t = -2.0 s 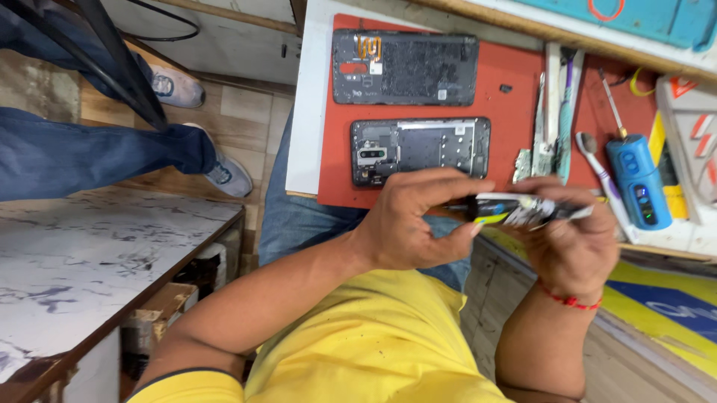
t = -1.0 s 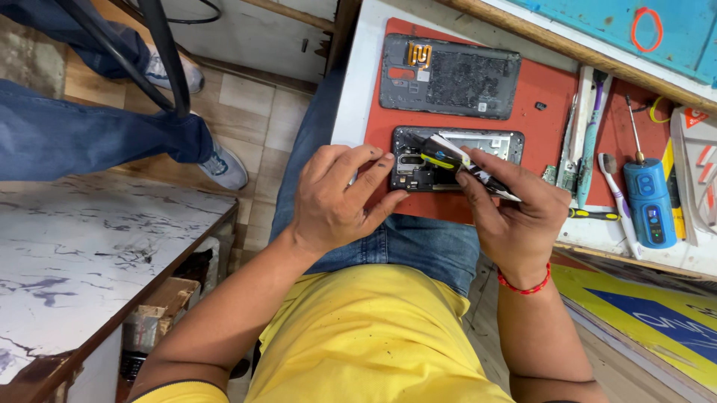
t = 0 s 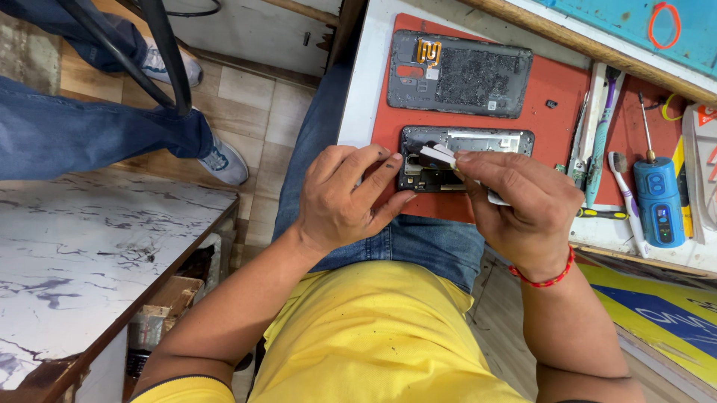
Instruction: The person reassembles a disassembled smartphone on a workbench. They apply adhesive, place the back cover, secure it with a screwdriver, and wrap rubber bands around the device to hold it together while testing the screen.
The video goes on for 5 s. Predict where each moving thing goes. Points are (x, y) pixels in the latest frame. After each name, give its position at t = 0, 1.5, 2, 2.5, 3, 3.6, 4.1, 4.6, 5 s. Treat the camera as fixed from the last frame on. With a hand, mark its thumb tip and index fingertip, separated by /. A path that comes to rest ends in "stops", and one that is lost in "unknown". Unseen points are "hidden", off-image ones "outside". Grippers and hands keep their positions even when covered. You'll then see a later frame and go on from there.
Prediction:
black and yellow glue tube: (454, 165) (482, 152) (503, 155) (521, 158) (538, 165) (557, 168) (575, 172) (582, 177) (583, 183)
right hand: (467, 168)/(465, 163) (493, 160)/(499, 150) (509, 162)/(520, 151) (527, 167)/(539, 155) (545, 173)/(556, 159) (557, 173)/(571, 169) (581, 182)/(592, 173) (584, 182)/(598, 174) (584, 187)/(599, 178)

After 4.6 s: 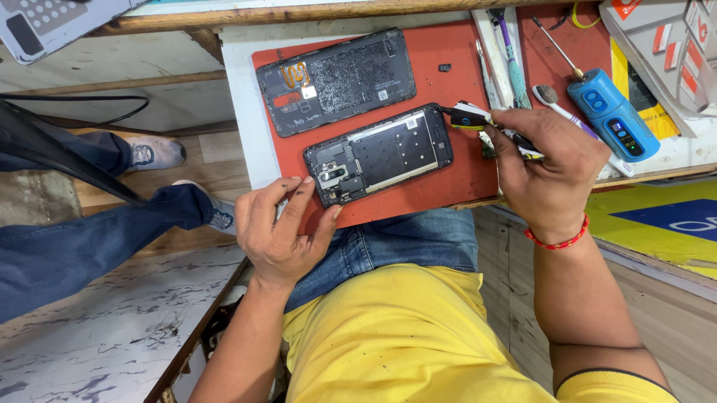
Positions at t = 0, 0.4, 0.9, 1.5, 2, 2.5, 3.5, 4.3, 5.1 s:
black and yellow glue tube: (491, 123) (494, 128) (495, 142) (498, 159) (504, 173) (494, 181) (373, 198) (356, 187) (365, 209)
left hand: (338, 203)/(310, 180) (337, 203)/(311, 181) (337, 201)/(309, 180) (337, 203)/(310, 180) (344, 208)/(309, 179) (343, 205)/(310, 177) (304, 215)/(307, 182) stops
right hand: (499, 126)/(501, 115) (500, 131)/(504, 118) (502, 141)/(507, 134) (506, 160)/(509, 151) (510, 175)/(515, 163) (500, 181)/(504, 174) (382, 197)/(377, 192) (370, 184)/(360, 184) (379, 206)/(368, 207)

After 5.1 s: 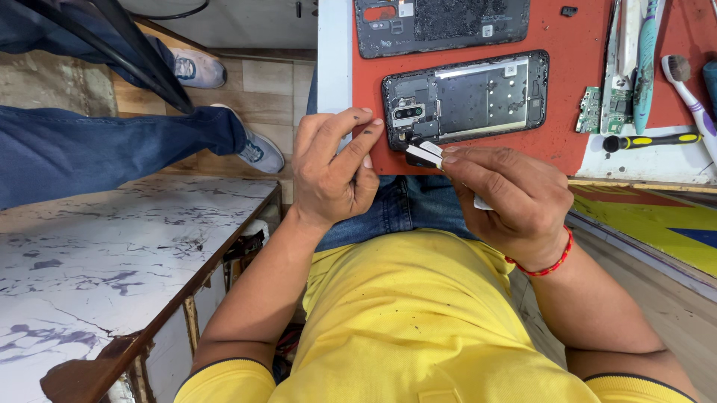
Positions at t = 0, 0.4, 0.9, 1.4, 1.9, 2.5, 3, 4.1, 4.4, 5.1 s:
black and yellow glue tube: (443, 163) (448, 169) (461, 172) (483, 171) (498, 171) (523, 172) (544, 166) (603, 163) (588, 169) (588, 169)
blue rotary tool with metal rod: (711, 87) (711, 87) (711, 87) (711, 87) (711, 87) (711, 87) (711, 87) (711, 87) outside (637, 151)
right hand: (455, 165)/(450, 161) (465, 172)/(457, 166) (478, 177)/(474, 170) (498, 171)/(502, 168) (512, 166)/(521, 162) (543, 165)/(553, 159) (560, 164)/(576, 160) (621, 134)/(656, 135) (702, 125)/outside (616, 180)/(637, 121)

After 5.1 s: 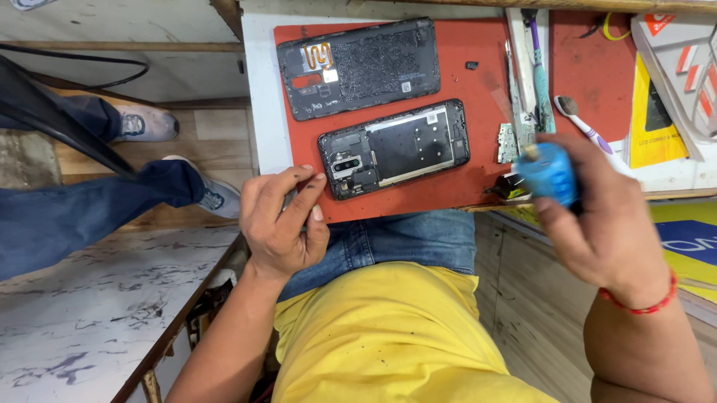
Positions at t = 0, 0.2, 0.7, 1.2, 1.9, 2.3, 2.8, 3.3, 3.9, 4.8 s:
blue rotary tool with metal rod: (548, 176) (517, 174) (528, 163) (528, 176) (512, 178) stops
left hand: (318, 203)/(321, 176) (319, 206)/(321, 178) (320, 208)/(322, 179) (318, 204)/(321, 176) (321, 206)/(323, 179) (321, 207)/(321, 179) (320, 206)/(322, 180) (320, 206)/(322, 180) (321, 207)/(323, 180) (356, 213)/(323, 182)
right hand: (542, 197)/(549, 143) (495, 187)/(514, 133) (508, 170)/(529, 137) (506, 180)/(530, 148) (492, 183)/(512, 149) (496, 185)/(515, 149) (496, 184)/(514, 149) (494, 184)/(514, 152) (498, 181)/(518, 151) (489, 188)/(508, 151)

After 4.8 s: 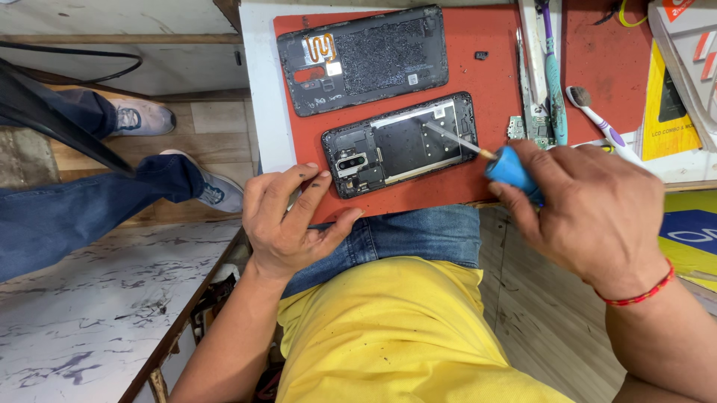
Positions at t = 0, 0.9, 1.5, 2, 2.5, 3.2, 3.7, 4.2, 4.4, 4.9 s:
blue rotary tool with metal rod: (519, 176) (533, 179) (619, 105) (636, 55) (631, 69) stops
dark phone back cover: (363, 59) (363, 59) (363, 59) (363, 59) (358, 63) (302, 84) (377, 99) (387, 103) (385, 125) (385, 98)
left hand: (358, 209)/(324, 177) (346, 200)/(323, 179) (316, 154)/(291, 114) (306, 110)/(277, 29) (306, 115)/(268, 28) (232, 102)/(238, 79) (305, 136)/(314, 106) (336, 144)/(349, 117) (338, 150)/(356, 125) (298, 117)/(300, 100)
right hand: (495, 182)/(516, 144) (512, 182)/(536, 148) (597, 124)/(633, 89) (612, 92)/(647, 48) (418, 178)/(444, 148) (434, 175)/(461, 111) (407, 124)/(418, 104) (376, 108)/(378, 93) (379, 112)/(387, 99) (373, 141)/(378, 148)

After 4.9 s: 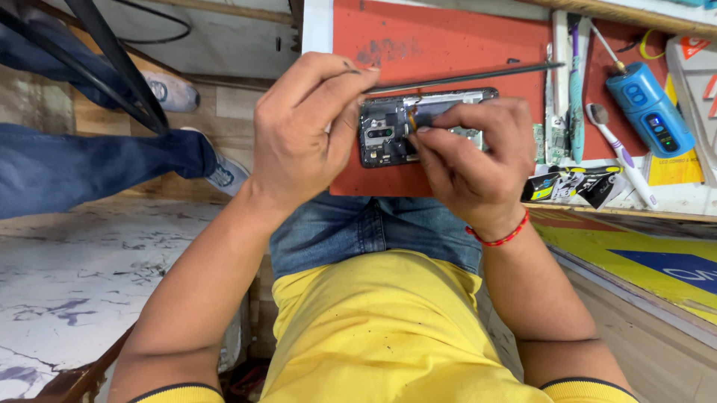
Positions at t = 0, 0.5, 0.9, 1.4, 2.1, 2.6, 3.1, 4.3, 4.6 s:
dark phone back cover: (459, 78) (433, 121) (434, 124) (441, 115) (443, 110) (442, 109) (435, 111) (446, 113) (449, 114)
left hand: (360, 94)/(370, 76) (365, 128)/(376, 115) (377, 141)/(380, 134) (372, 162)/(379, 157) (376, 167)/(382, 154) (371, 167)/(380, 154) (367, 169)/(377, 155) (364, 154)/(373, 144) (369, 166)/(385, 157)
right hand: (418, 130)/(426, 134) (413, 161)/(404, 154) (407, 169)/(406, 163) (410, 165)/(412, 162) (411, 164)/(409, 156) (412, 172)/(401, 159) (413, 178)/(399, 162) (458, 133)/(458, 139) (458, 140)/(457, 147)

